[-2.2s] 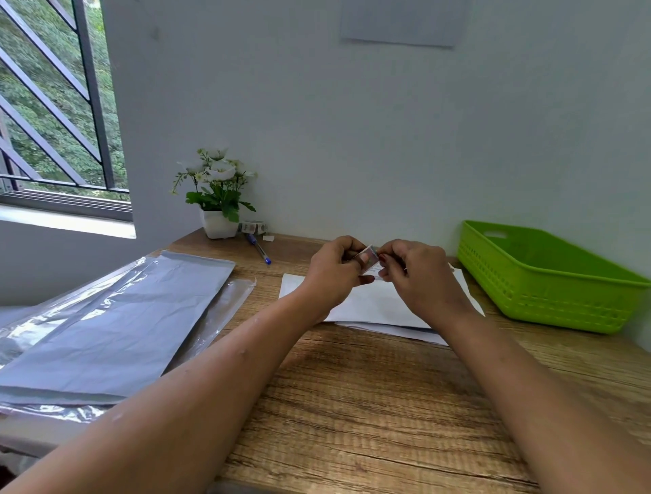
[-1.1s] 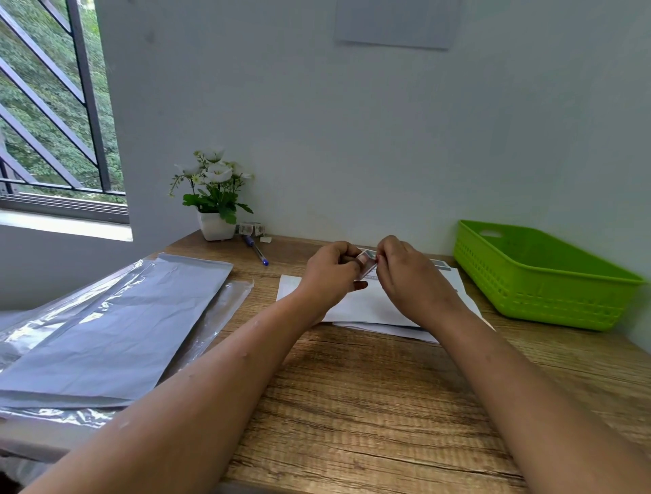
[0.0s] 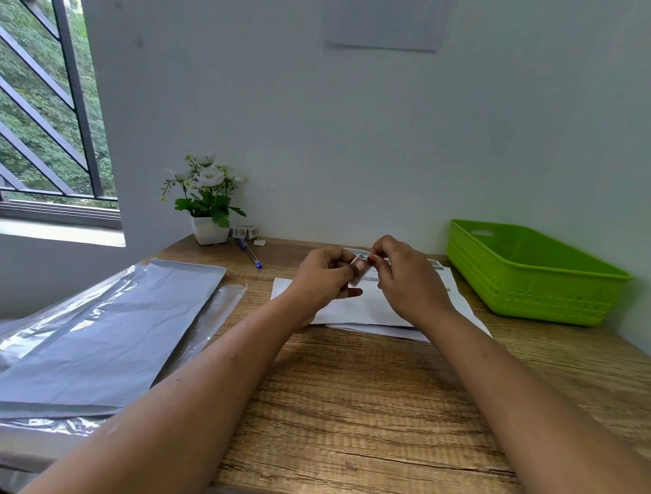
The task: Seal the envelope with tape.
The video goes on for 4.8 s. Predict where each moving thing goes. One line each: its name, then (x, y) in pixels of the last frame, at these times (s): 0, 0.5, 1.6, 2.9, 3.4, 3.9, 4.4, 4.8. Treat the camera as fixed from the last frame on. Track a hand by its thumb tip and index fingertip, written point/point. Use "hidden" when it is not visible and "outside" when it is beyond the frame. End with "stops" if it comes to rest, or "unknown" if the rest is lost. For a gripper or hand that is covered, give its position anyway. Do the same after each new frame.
roll of patterned sticker tape: (358, 268) (361, 267) (373, 262) (362, 245) (354, 262) (351, 263) stops
left hand: (362, 265)/(363, 265) (362, 264)/(365, 264) (373, 260)/(380, 266) (341, 227)/(332, 233) (351, 258)/(350, 253) (348, 261)/(348, 258) (342, 265)/(349, 257) (350, 264)/(352, 270)
right hand: (374, 253)/(373, 256) (378, 248)/(376, 253) (393, 236)/(388, 242) (368, 247)/(376, 238) (368, 260)/(373, 244) (368, 262)/(373, 245) (366, 262)/(369, 246) (359, 267)/(363, 255)

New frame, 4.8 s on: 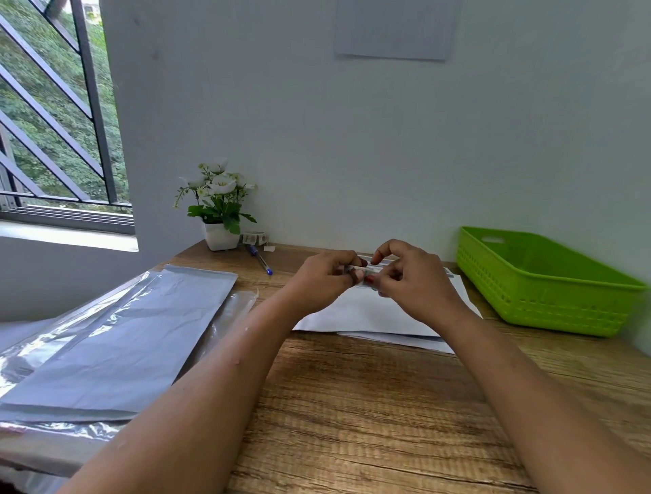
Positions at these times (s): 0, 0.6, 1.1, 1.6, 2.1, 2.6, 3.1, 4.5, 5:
roll of patterned sticker tape: (360, 274) (364, 270) (366, 265) (337, 253) (288, 273) (265, 272) (243, 271) stops
small piece of sticker tape: hidden hidden hidden (395, 255) (409, 266) (445, 278) (441, 290) (429, 299) (426, 299)
left hand: (361, 271)/(363, 278) (365, 265)/(365, 273) (359, 255)/(360, 262) (344, 257)/(340, 261) (287, 271)/(285, 266) (271, 266)/(263, 246) (432, 307)/(416, 287) (430, 310)/(409, 287) (430, 310)/(410, 287)
right hand: (369, 275)/(374, 263) (380, 261)/(380, 265) (390, 253)/(388, 255) (403, 254)/(400, 251) (417, 264)/(410, 263) (456, 271)/(435, 276) (458, 280)/(430, 284) (439, 291)/(414, 294) (434, 296)/(415, 282)

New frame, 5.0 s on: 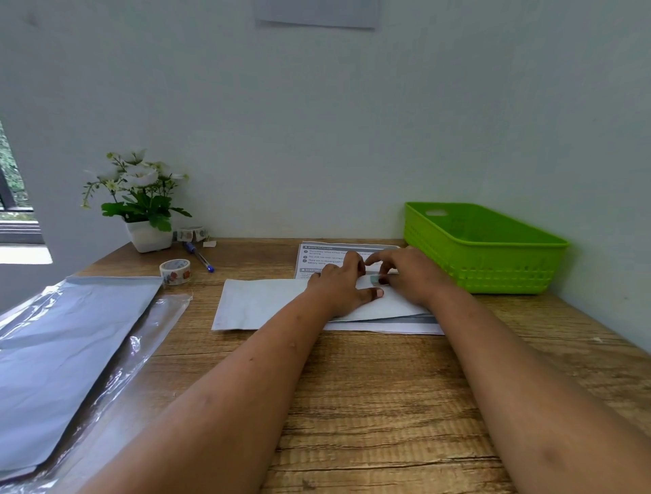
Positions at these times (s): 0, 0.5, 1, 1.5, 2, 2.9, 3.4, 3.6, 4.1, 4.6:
small piece of sticker tape: (376, 279) (377, 281) (379, 282) (377, 280) (379, 283) (377, 287) (377, 283) (379, 280) (358, 197) (298, 129)
white envelope: (303, 301) (303, 301) (303, 301) (303, 301) (303, 301) (303, 301) (330, 298) (331, 301) (315, 253) (311, 189)
left hand: (380, 290)/(360, 268) (380, 289)/(368, 274) (380, 289)/(369, 276) (382, 286)/(369, 273) (385, 289)/(373, 280) (375, 287)/(373, 281) (292, 281)/(282, 270) (292, 288)/(276, 270) (267, 236)/(267, 246) (271, 214)/(277, 220)
right hand: (383, 275)/(364, 263) (383, 277)/(374, 269) (410, 274)/(383, 274) (412, 273)/(378, 272) (410, 277)/(381, 280) (400, 280)/(377, 285) (404, 279)/(391, 281) (411, 276)/(392, 274) (405, 221)/(429, 220) (360, 217)/(326, 262)

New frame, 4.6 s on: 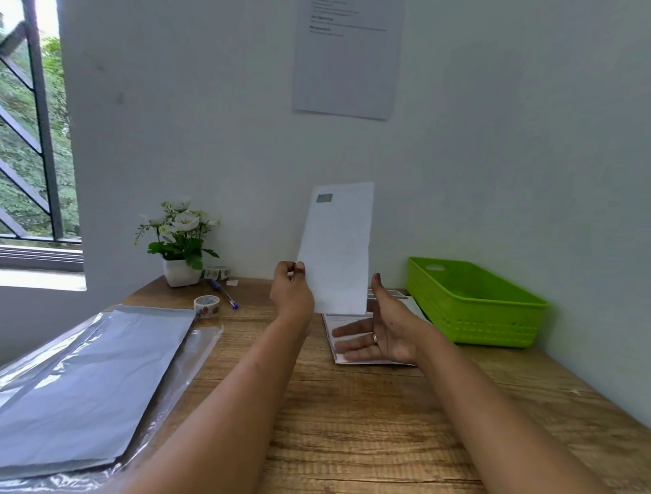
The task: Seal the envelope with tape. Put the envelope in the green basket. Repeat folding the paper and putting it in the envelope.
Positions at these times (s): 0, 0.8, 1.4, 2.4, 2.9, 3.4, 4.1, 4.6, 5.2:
small piece of sticker tape: (324, 198) (387, 220) hidden hidden hidden hidden hidden hidden hidden
white envelope: (337, 249) (424, 247) (495, 294) stops
printed paper sheet: (358, 326) (358, 326) (358, 326) (373, 334) (360, 319) (356, 314) (354, 311) (352, 294) (354, 292)
left hand: (296, 262)/(300, 268) (409, 257)/(395, 254) (480, 282)/(463, 285) (336, 315)/(314, 292) (336, 315)/(319, 290) (311, 280)/(295, 255) (324, 275)/(322, 259) (334, 269)/(335, 270) (305, 256)/(302, 255)
right hand: (371, 271)/(340, 306) (444, 268)/(447, 268) (507, 290)/(520, 290) (378, 312)/(393, 300) (370, 320)/(384, 294) (392, 273)/(399, 256) (389, 276)/(390, 268) (363, 272)/(360, 273) (385, 275)/(385, 265)

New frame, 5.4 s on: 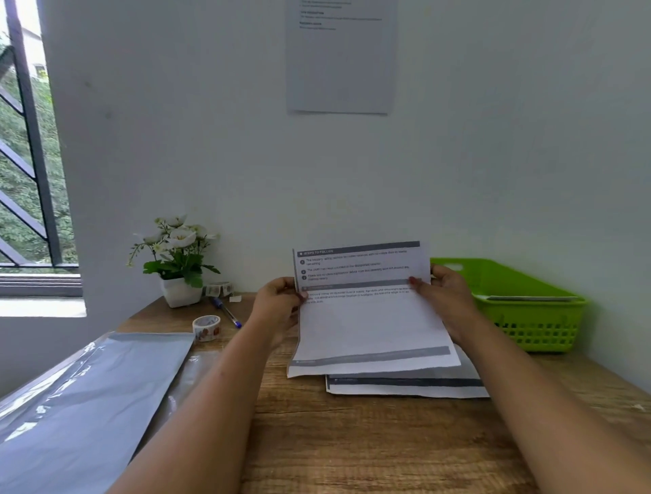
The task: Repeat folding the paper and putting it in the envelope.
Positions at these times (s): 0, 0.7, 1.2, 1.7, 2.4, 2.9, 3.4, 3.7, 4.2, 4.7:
printed paper sheet: (366, 308) (364, 332) (348, 327) (350, 326) (355, 303) (361, 291) (360, 301) (357, 308) (355, 329) (353, 320)
left hand: (307, 296)/(307, 286) (312, 316)/(308, 301) (292, 298)/(294, 296) (289, 282)/(298, 301) (318, 303)/(311, 290) (341, 305)/(336, 296) (344, 295)/(347, 290) (344, 290)/(347, 285) (373, 311)/(370, 272) (354, 291)/(345, 257)
right hand: (408, 280)/(407, 268) (413, 290)/(402, 277) (401, 319)/(397, 285) (407, 305)/(397, 295) (390, 291)/(399, 269) (391, 261)/(397, 259) (388, 280)/(381, 282) (382, 282)/(391, 262) (386, 293)/(370, 280) (363, 300)/(376, 266)

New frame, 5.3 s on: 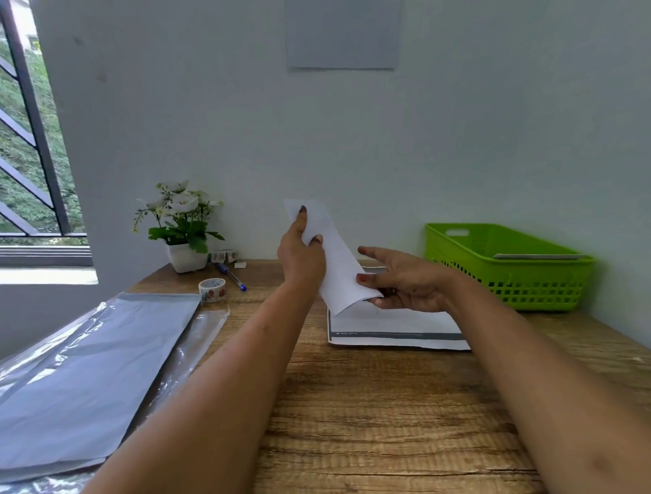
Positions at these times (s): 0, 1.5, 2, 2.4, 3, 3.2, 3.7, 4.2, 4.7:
printed paper sheet: (334, 260) (388, 298) (388, 298) (388, 298) (388, 298) (388, 298) (388, 298) (361, 295) (401, 275)
white envelope: (97, 371) (97, 371) (31, 407) (58, 381) (357, 278) (379, 283) (367, 269) (334, 245) (346, 224)
left hand: (313, 237)/(300, 209) (202, 278)/(208, 270) (139, 338)/(90, 328) (147, 310)/(106, 308) (325, 269)/(306, 257) (349, 280)/(332, 264) (362, 318)/(351, 269) (297, 247)/(289, 235) (289, 256)/(259, 218)
right hand: (356, 280)/(352, 256) (286, 283)/(270, 288) (137, 352)/(175, 320) (188, 313)/(195, 281) (388, 252)/(381, 228) (402, 264)/(402, 243) (365, 264)/(359, 261) (369, 312)/(385, 285) (410, 253)/(417, 234)

